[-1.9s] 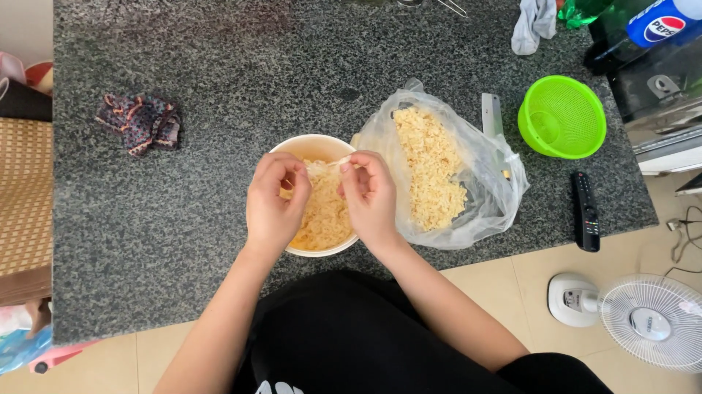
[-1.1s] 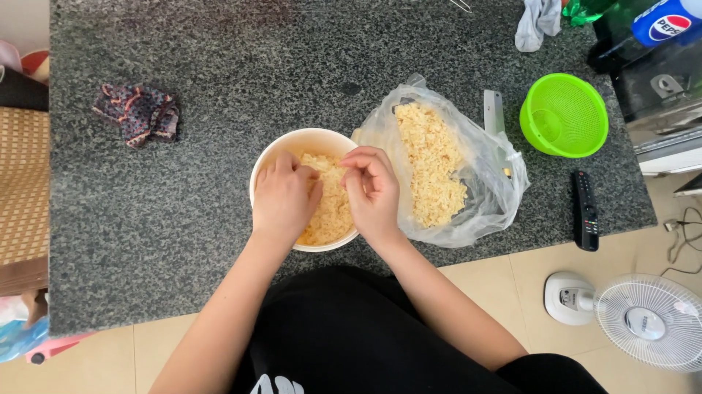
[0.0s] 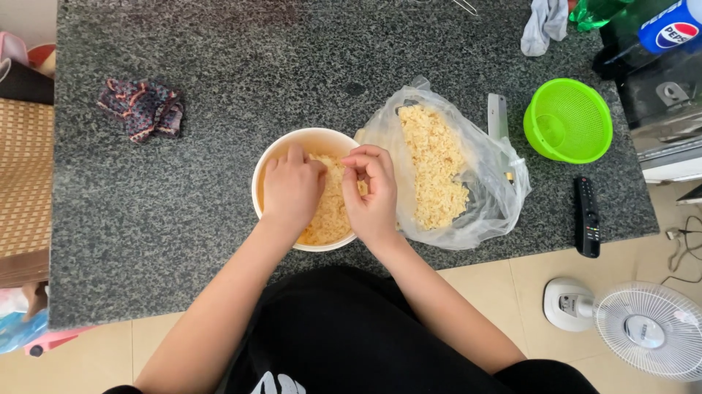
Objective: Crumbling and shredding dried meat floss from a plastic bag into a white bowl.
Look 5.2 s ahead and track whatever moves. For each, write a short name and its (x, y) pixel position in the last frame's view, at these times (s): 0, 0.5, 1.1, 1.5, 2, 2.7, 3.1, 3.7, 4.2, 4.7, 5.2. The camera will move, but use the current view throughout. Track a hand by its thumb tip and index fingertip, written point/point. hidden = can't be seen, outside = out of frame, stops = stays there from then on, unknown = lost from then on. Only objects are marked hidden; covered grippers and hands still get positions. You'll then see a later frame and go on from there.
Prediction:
left hand: (323, 175)/(319, 172) (323, 173)/(314, 170) (324, 175)/(319, 170) (321, 174)/(314, 169) (322, 175)/(315, 169) (316, 173)/(310, 166) (307, 173)/(306, 162) (312, 166)/(310, 163) (316, 170)/(315, 165) stops
right hand: (347, 170)/(345, 163) (336, 175)/(339, 165) (330, 174)/(332, 169) (339, 170)/(342, 166) (330, 172)/(334, 168) (338, 171)/(342, 166) (337, 173)/(339, 165) (413, 160)/(415, 154) (461, 218)/(471, 186) (465, 207)/(469, 201) (467, 203)/(471, 201)

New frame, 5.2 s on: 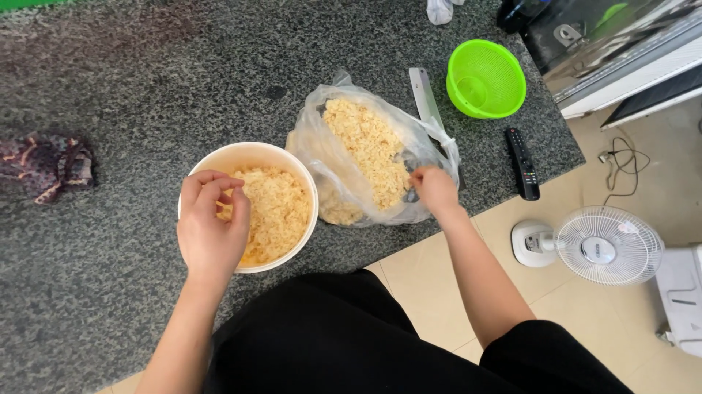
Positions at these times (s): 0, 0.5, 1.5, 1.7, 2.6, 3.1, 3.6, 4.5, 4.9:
pale clump of meat floss: hidden (403, 168) (250, 189) (241, 197) (235, 190) (238, 192) (238, 189) (240, 196) (244, 197)
left hand: (238, 192)/(238, 188) (239, 193)/(238, 190) (256, 210)/(241, 180) (249, 206)/(243, 190) (240, 198)/(237, 196) (243, 201)/(239, 198) (245, 199)/(239, 198) (247, 203)/(245, 198) (252, 203)/(246, 204)
right hand: (410, 181)/(414, 177) (414, 166)/(412, 164) (267, 182)/(261, 182) (256, 188)/(251, 188) (256, 193)/(257, 185) (258, 196)/(257, 189) (269, 185)/(270, 183) stops

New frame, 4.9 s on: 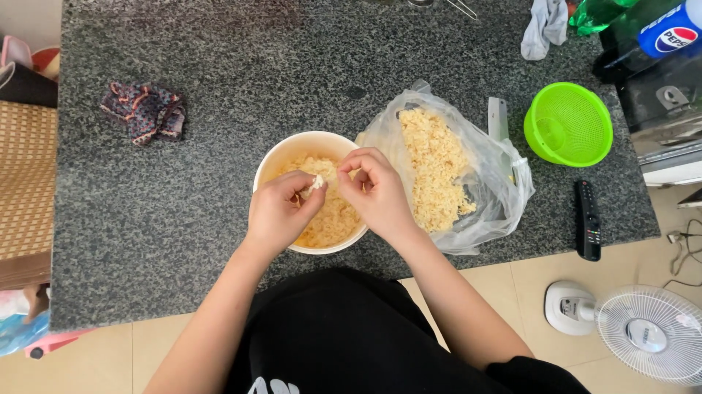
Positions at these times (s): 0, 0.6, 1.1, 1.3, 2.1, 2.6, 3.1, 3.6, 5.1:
left hand: (324, 189)/(317, 189) (325, 188)/(319, 187) (321, 184)/(324, 173) (318, 180)/(319, 169) (312, 180)/(313, 161) (319, 184)/(319, 174) (318, 186)/(317, 178) (318, 181)/(318, 177) (325, 191)/(316, 158)
right hand: (340, 179)/(343, 175) (347, 173)/(350, 170) (346, 175)/(343, 172) (355, 167)/(352, 160) (340, 194)/(343, 187) (335, 185)/(338, 179) (329, 188)/(333, 183) (349, 171)/(356, 169) (335, 186)/(334, 175)

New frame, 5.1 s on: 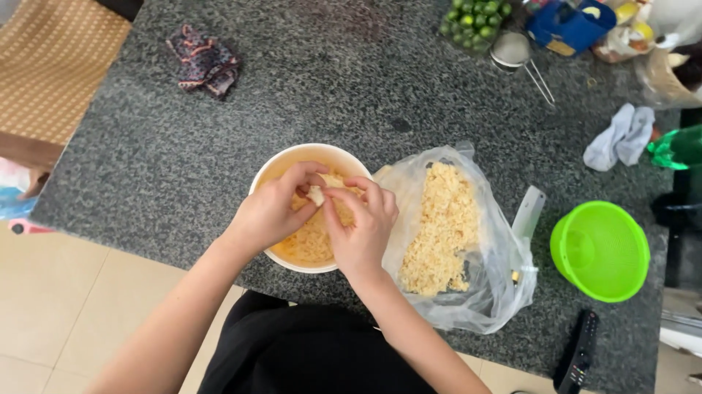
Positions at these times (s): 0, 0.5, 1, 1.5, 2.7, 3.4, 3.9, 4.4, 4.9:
pale clump of meat floss: (316, 195) (325, 176) (328, 180) (330, 172) (324, 175) (327, 177) (323, 181) (317, 170) (306, 158)
left hand: (314, 203)/(318, 168) (317, 183)/(321, 174) (320, 185)/(327, 174) (320, 174)/(323, 166) (317, 182)/(325, 162) (318, 184)/(327, 156) (317, 185)/(329, 152) (312, 175)/(323, 148) (306, 160)/(316, 145)
right hand: (325, 203)/(328, 192) (339, 189)/(344, 184) (335, 189)/(340, 183) (344, 193)/(350, 188) (338, 191)/(344, 186) (338, 193)/(344, 192) stops

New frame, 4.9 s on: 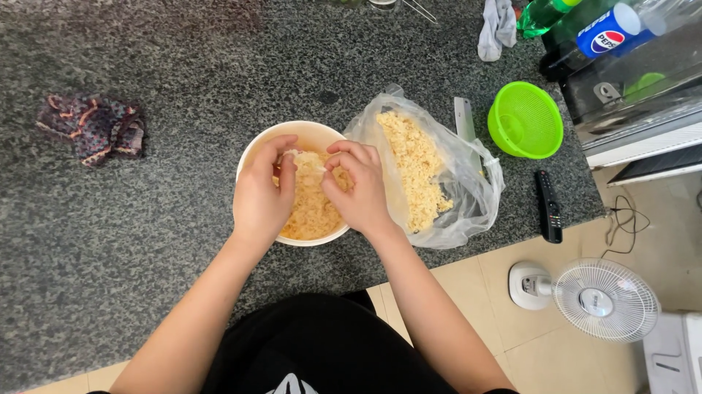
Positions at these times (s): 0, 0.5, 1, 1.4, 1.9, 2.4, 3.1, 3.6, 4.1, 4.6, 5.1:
pale clump of meat floss: (291, 154) (304, 166) (308, 165) (307, 162) (311, 167) (297, 160) (299, 163) (308, 164) (316, 167) (307, 165) (313, 168)
left hand: (292, 156)/(294, 138) (308, 170)/(308, 158) (309, 170)/(307, 153) (310, 166)/(306, 152) (310, 173)/(309, 141) (301, 166)/(296, 139) (305, 165)/(298, 144) (308, 167)/(300, 142) (309, 170)/(305, 143) (303, 168)/(297, 140) (299, 166)/(298, 142)

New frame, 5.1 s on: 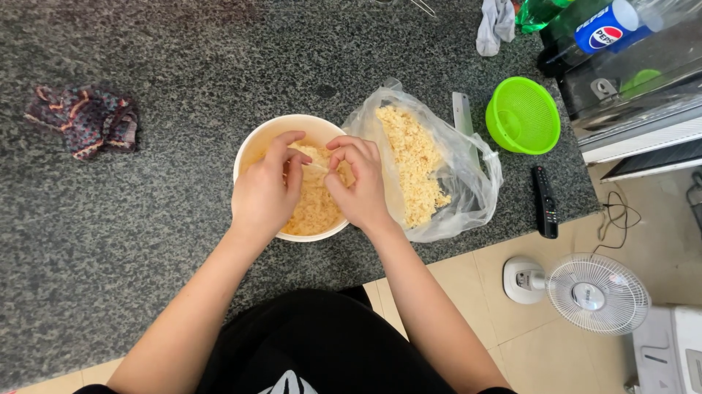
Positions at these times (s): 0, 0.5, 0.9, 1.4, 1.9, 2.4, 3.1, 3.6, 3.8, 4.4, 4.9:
pale clump of meat floss: hidden hidden hidden hidden (449, 178) (300, 152) (297, 151) (298, 146) (300, 146) (301, 147) (294, 143)
left hand: (300, 162)/(299, 138) (302, 159)/(307, 140) (305, 160)/(308, 142) (307, 160)/(308, 146) (306, 160)/(305, 146) (293, 158)/(300, 146) (296, 160)/(299, 144) (293, 153)/(294, 139) (289, 151)/(291, 136) (297, 152)/(299, 140) (289, 147)/(290, 134)
right hand: (330, 173)/(335, 170) (338, 163)/(345, 157) (447, 192)/(448, 189) (438, 206)/(446, 200) (449, 186)/(447, 184) (305, 163)/(312, 158) (307, 164)/(311, 159) (327, 153)/(329, 150) (341, 152)/(342, 146) (319, 156)/(323, 154) (343, 149)/(343, 147)

